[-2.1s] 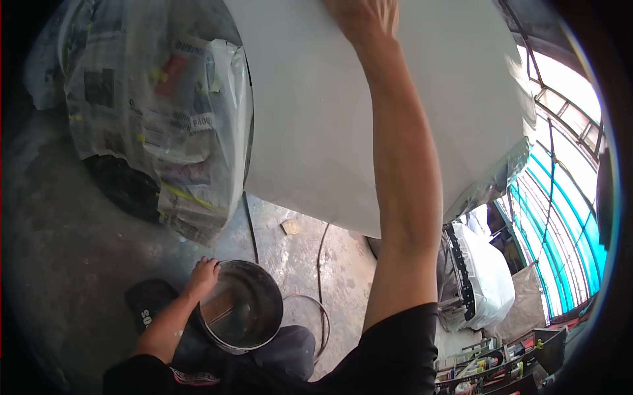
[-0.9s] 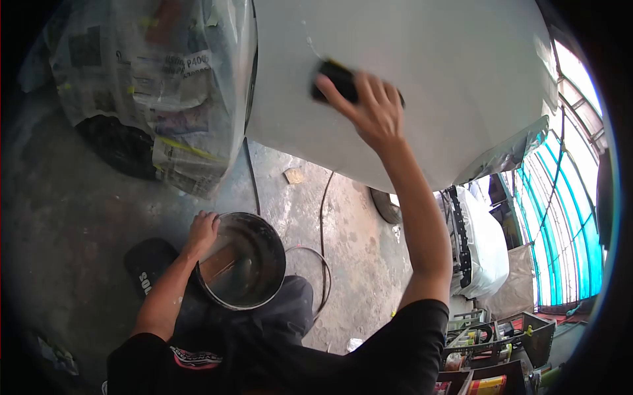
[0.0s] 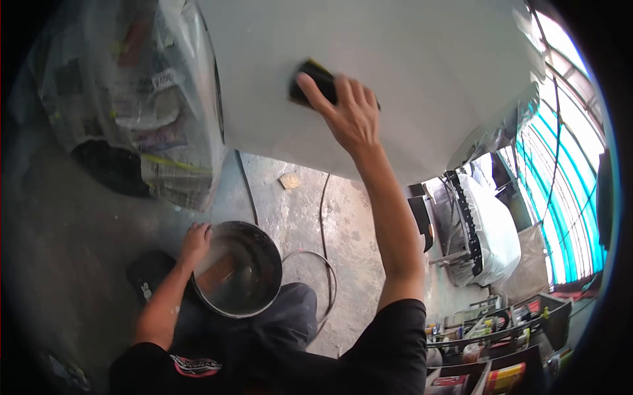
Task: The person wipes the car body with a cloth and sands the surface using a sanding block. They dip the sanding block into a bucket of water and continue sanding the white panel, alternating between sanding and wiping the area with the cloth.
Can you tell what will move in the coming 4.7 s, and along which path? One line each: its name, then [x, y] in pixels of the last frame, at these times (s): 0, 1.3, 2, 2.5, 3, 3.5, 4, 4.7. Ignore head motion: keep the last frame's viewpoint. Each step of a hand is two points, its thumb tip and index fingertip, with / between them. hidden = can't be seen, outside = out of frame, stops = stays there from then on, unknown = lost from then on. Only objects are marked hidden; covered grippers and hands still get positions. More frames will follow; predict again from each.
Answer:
black and yellow sanding block: [331, 90] outside [345, 6] outside outside [341, 38] [326, 86] [331, 94]
right hand: [323, 98]/[297, 81] outside [328, 13]/outside outside outside [336, 45]/[316, 17] [323, 94]/[288, 84] [330, 103]/[301, 92]

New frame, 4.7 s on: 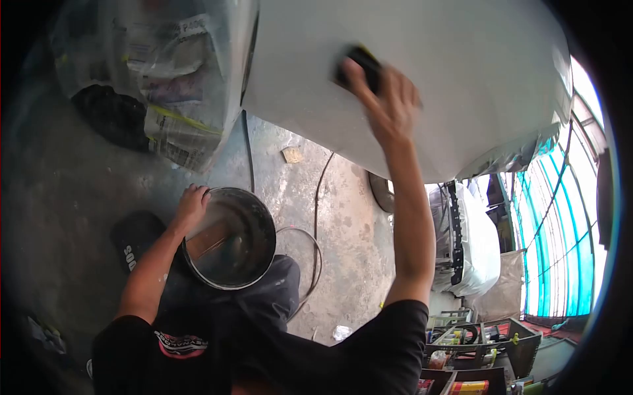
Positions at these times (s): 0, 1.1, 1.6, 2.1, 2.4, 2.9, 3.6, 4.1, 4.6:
black and yellow sanding block: [374, 78] [374, 67] [337, 32] outside outside outside [443, 22] hidden hidden
right hand: [368, 87]/[346, 68] [371, 71]/[334, 56] [334, 35]/[288, 19] outside outside outside outside unknown

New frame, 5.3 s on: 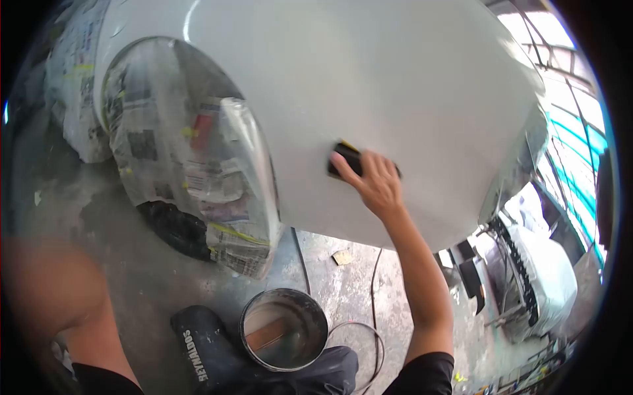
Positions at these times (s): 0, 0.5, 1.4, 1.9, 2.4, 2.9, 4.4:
black and yellow sanding block: [360, 165] [368, 169] [368, 169] [317, 145] [327, 161] [369, 182] [340, 139]
left hand: outside/[328, 357] outside/[351, 350] outside/[404, 345] [263, 297]/[252, 287] [263, 293]/[256, 287] [264, 295]/[257, 293] [264, 295]/[256, 295]
right hand: [358, 165]/[331, 151] [370, 172]/[343, 158] [368, 173]/[342, 159] [330, 158]/[295, 146] [336, 171]/[305, 160] [367, 189]/[344, 178] [341, 137]/[337, 108]

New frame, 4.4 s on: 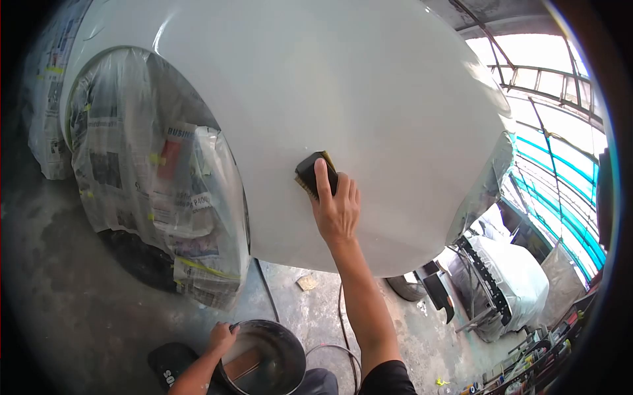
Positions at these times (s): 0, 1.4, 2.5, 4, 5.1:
black and yellow sanding block: [321, 178] [315, 257] [298, 344] [297, 345] hidden
blue-green cloth: hidden hidden hidden [347, 113] [297, 41]
left hand: [238, 328]/[229, 328] [243, 331]/[235, 322] [253, 379]/[254, 373] [341, 127]/[363, 110] [286, 56]/[304, 35]
right hand: [320, 174]/[322, 148] [304, 264]/[319, 243] [290, 349]/[305, 335] [289, 352]/[294, 338] [236, 352]/[238, 339]

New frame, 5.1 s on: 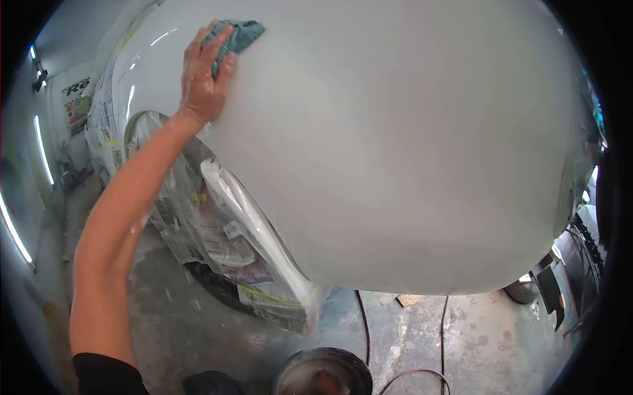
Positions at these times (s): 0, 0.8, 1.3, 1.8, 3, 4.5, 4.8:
black and yellow sanding block: hidden [390, 319] [433, 247] [350, 221] [336, 175] [315, 215] [301, 166]
blue-green cloth: [231, 39] [311, 379] [315, 368] stops
left hand: [233, 58]/[233, 29] [308, 379]/[319, 373] [315, 371]/[322, 363] stops
right hand: [309, 376]/[317, 362] [380, 327]/[401, 301] [434, 253]/[409, 241] [355, 225]/[303, 228] [351, 183]/[317, 149] [325, 217]/[273, 211] [311, 175]/[277, 138]

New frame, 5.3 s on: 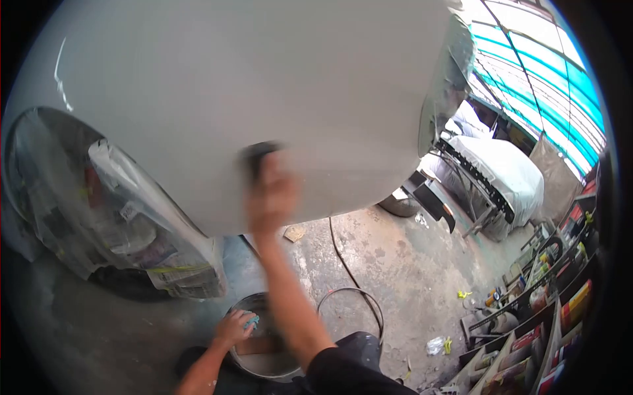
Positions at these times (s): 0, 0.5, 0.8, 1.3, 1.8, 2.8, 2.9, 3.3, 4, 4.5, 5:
black and yellow sanding block: [262, 165] [392, 160] [382, 158] [394, 163] [369, 167] [337, 159] [273, 166] [316, 163] [409, 170] [408, 172] [403, 174]
right hand: [267, 175]/[288, 155] [380, 153]/[409, 152] [370, 152]/[400, 153] [386, 157]/[415, 158] [357, 165]/[387, 159] [328, 162]/[352, 147] [290, 171]/[298, 147] [302, 166]/[331, 152] [408, 156]/[427, 161] [408, 161]/[431, 164] [407, 159]/[424, 156]

